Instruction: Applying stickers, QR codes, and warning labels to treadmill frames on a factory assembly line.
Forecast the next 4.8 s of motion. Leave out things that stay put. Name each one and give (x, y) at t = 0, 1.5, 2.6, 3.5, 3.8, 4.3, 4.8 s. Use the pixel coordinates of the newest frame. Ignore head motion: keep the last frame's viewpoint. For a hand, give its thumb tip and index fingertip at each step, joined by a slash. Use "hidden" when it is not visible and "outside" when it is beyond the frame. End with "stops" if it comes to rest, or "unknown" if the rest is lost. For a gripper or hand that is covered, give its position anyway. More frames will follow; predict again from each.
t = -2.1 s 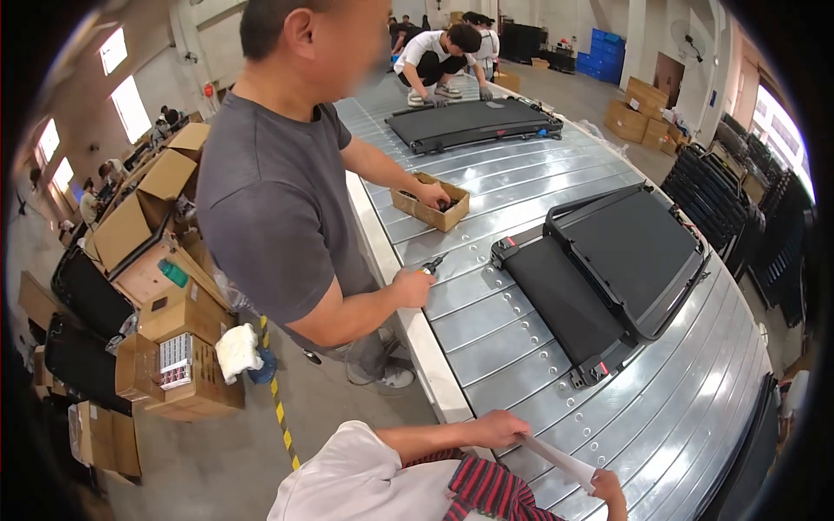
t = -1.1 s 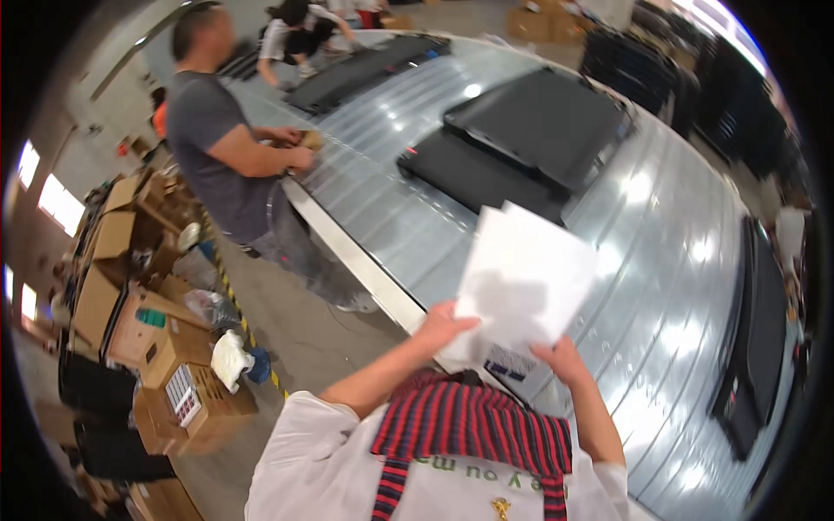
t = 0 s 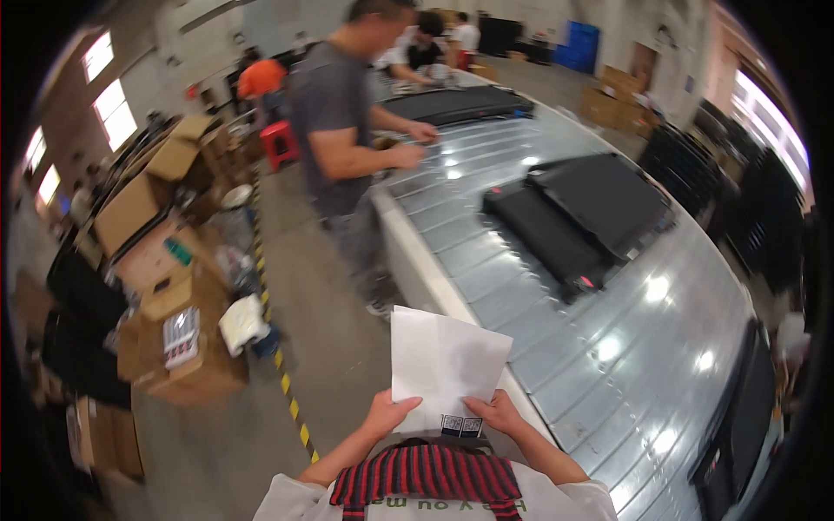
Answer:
white QR label backing sheet: (446, 369) (221, 311) (220, 329) (247, 364) (221, 338) (236, 317) (332, 329)
empty white backing paper: hidden (135, 347) (140, 330) (140, 330) (140, 330) hidden hidden
strip of red and black warning labels: hidden (183, 346) (183, 346) (191, 358) (184, 318) (237, 324) (335, 345)
red and black warning sticker: hidden hidden hidden hidden hidden (245, 295) (350, 303)
blue and white QR code sticker: (451, 425) hidden (207, 357) (231, 390) (204, 366) (235, 366) (287, 363)
left hand: (421, 400)/(422, 393) (129, 352)/(133, 363) (192, 345)/(188, 342) (197, 353)/(196, 357) (189, 321)/(189, 323) (195, 359)/(201, 354) (329, 304)/(342, 306)
right hand: (470, 400)/(466, 399) (222, 293)/(226, 291) (214, 329)/(222, 333) (243, 368)/(248, 372) (217, 343)/(222, 345) (231, 348)/(236, 347) (320, 368)/(329, 364)

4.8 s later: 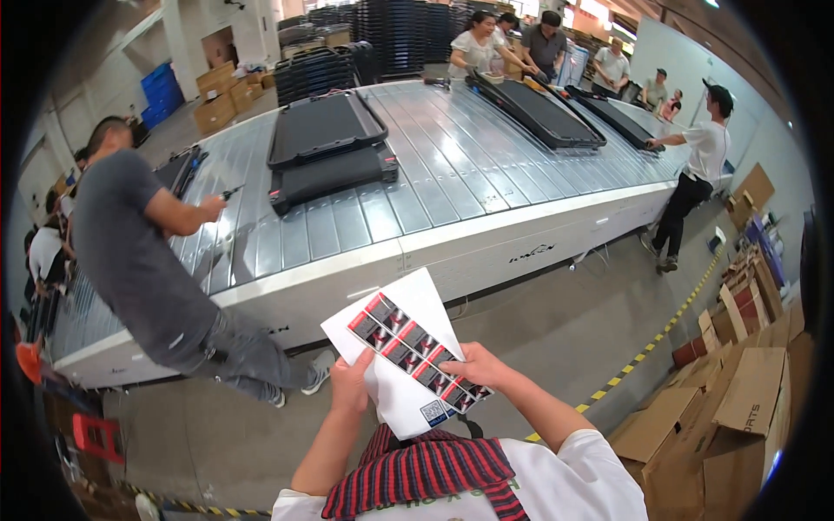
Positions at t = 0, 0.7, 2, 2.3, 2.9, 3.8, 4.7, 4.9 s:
white QR label backing sheet: (397, 352) (408, 193) (390, 155) (387, 163) (382, 151) (416, 148) (371, 166) (343, 199)
strip of red and black warning labels: (414, 352) (415, 191) (407, 150) (390, 140) (398, 149) (425, 146) (375, 174) (329, 212)
red and black warning sticker: (369, 328) (390, 175) (392, 148) (392, 149) (392, 149) (394, 133) (424, 135) (441, 134)
blue and white QR code sticker: (434, 413) (422, 232) (412, 176) hidden hidden hidden hidden hidden
left hand: (368, 351)/(368, 342) (390, 183)/(391, 182) (381, 150)/(379, 152) (384, 149)/(383, 151) (375, 143)/(376, 144) (404, 135)/(401, 139) (360, 160)/(361, 159) (336, 183)/(338, 182)
right hand: (443, 366)/(435, 362) (439, 183)/(441, 170) (402, 139)/(402, 134) (390, 150)/(390, 145) (393, 139)/(391, 143) (411, 146)/(406, 138) (436, 134)/(436, 131) (446, 136)/(446, 136)

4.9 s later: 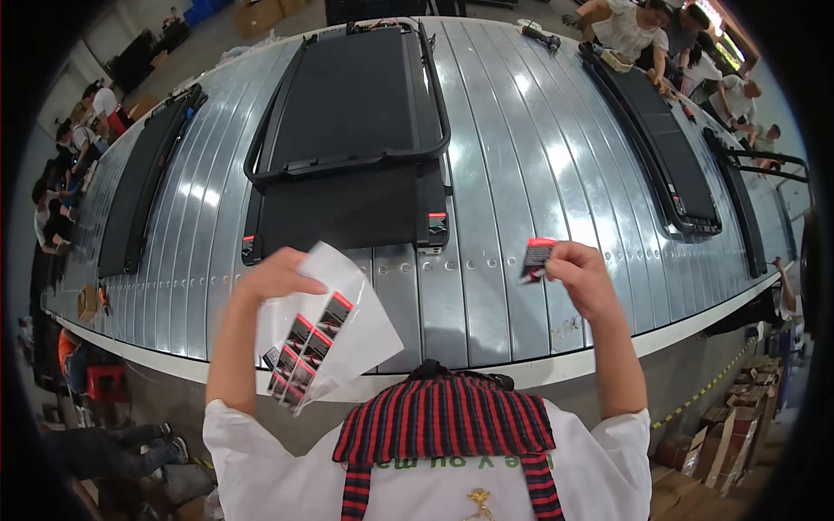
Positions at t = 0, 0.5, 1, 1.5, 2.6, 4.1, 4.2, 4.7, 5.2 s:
white QR label backing sheet: (332, 326) (398, 279) (405, 275) (408, 278) (399, 265) (439, 299) (444, 301) (383, 325) (275, 361)
strip of red and black warning labels: (308, 354) (387, 286) (396, 282) (397, 284) (407, 271) (475, 325) (477, 325) (424, 334) (305, 375)
red and black warning sticker: (537, 258) (446, 205) (434, 198) (434, 200) (434, 195) hidden hidden (434, 198) (434, 198)
blue and white QR code sticker: hidden hidden hidden hidden hidden (468, 381) (471, 382) (445, 387) hidden
left hand: (322, 292)/(329, 279) (399, 260)/(402, 258) (412, 246)/(413, 240) (416, 248)/(413, 242) (420, 244)/(421, 239) (404, 281)/(400, 263) (411, 287)/(406, 269) (359, 325)/(357, 304) (253, 365)/(259, 351)
right hand: (544, 269)/(544, 268) (457, 211)/(457, 213) (442, 204)/(444, 205) (443, 205)/(446, 206) (444, 205)/(447, 207) (485, 263)/(470, 257) (487, 261)/(473, 255) (452, 344)/(436, 327) (301, 373)/(302, 365)

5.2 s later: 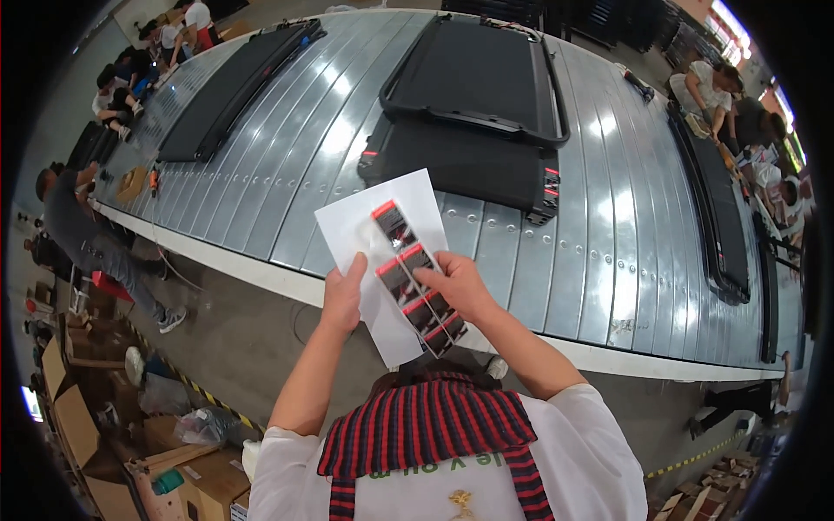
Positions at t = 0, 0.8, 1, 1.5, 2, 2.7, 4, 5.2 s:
white QR label backing sheet: (384, 260) (357, 189) (344, 179) (329, 130) (316, 128) (388, 156) (329, 246) (358, 201)
strip of red and black warning labels: (417, 280) (334, 224) (338, 226) (320, 189) (320, 172) (370, 159) (343, 226) (373, 196)
blue and white QR code sticker: hidden hidden hidden hidden hidden (333, 180) (398, 166) (385, 156)
left hand: (361, 255)/(367, 247) (345, 246)/(347, 224) (358, 248)/(359, 222) (352, 210)/(358, 201) (338, 192)/(347, 178) (367, 189)/(374, 189) (321, 216)/(323, 216) (354, 178)/(357, 177)
right hand: (418, 275)/(416, 271) (411, 185)/(408, 184) (414, 180)/(420, 162) (377, 222)/(381, 194) (363, 199)/(364, 199) (340, 190)/(344, 181) (406, 165)/(407, 170) (391, 155)/(392, 158)

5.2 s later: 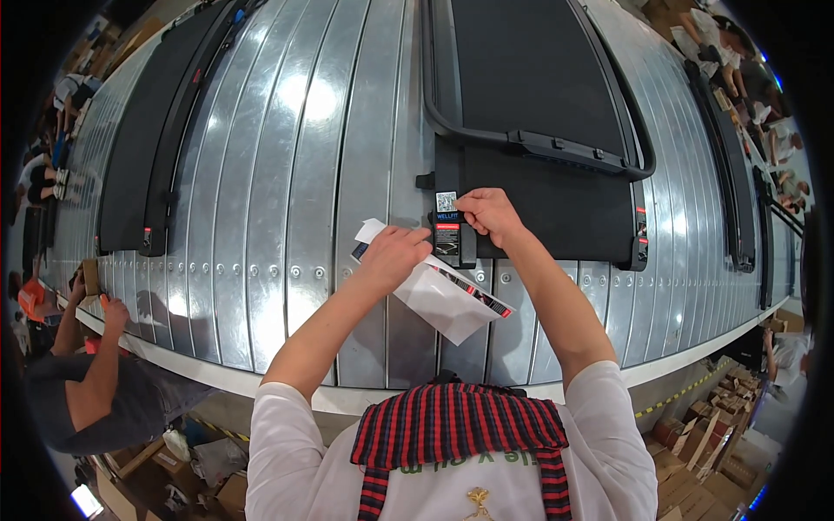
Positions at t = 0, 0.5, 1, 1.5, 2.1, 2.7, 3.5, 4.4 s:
white QR label backing sheet: (437, 293) (436, 293) (438, 293) (441, 300) (443, 300) (444, 300) (432, 348) (456, 305)
strip of red and black warning labels: (456, 283) (456, 282) (457, 277) (464, 274) (464, 274) (465, 274) hidden (402, 329)
left hand: (418, 256)/(420, 252) (417, 256)/(424, 250) (420, 252)/(428, 245) (434, 246)/(434, 243) (433, 246)/(432, 243) (430, 245)/(432, 243) (366, 342)/(374, 333) (418, 369)/(411, 342)
right hand: (457, 205)/(458, 208) (457, 203)/(458, 207) (458, 202)/(458, 206) (458, 203)/(457, 207) (458, 204)/(458, 207) (460, 205)/(460, 207) (425, 231)/(436, 196) (534, 319)/(528, 304)

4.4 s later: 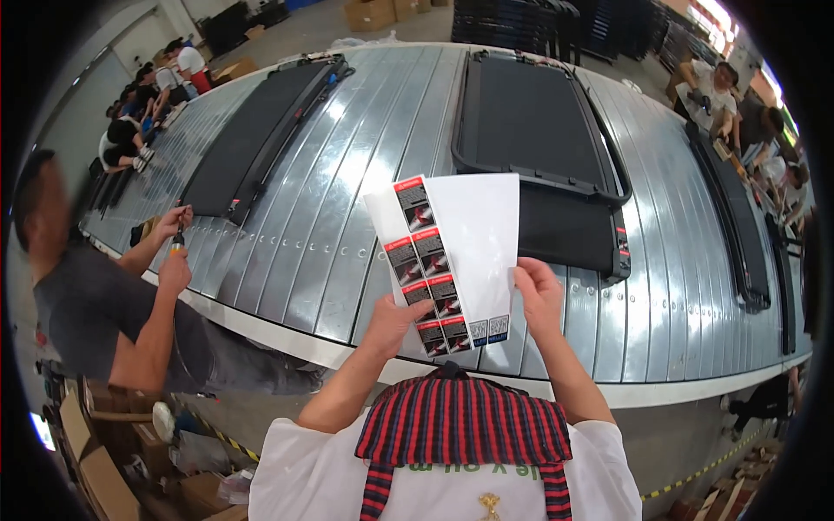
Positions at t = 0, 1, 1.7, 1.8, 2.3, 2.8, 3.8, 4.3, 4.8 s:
white QR label backing sheet: (463, 254) (457, 258) (476, 274) (481, 272) (495, 313) (475, 281) (399, 315) (407, 287) (400, 281)
strip of red and black warning labels: (424, 271) (465, 340) (482, 340) (485, 338) (522, 327) (488, 282) (416, 301) (412, 312) (422, 308)
left hand: (430, 302)/(428, 289) (432, 318)/(433, 314) (474, 321)/(473, 306) (477, 321)/(476, 308) (494, 353)/(487, 342) (470, 295)/(455, 271) (413, 287)/(419, 279) (398, 291)/(403, 284) (392, 273)/(399, 272)
right hand: (519, 270)/(515, 263) (479, 334)/(484, 328) (476, 294)/(475, 288) (480, 295)/(480, 289) (526, 269)/(529, 258) (507, 265)/(518, 254) (434, 272)/(432, 257) (422, 277)/(424, 281) (420, 268)/(420, 273)

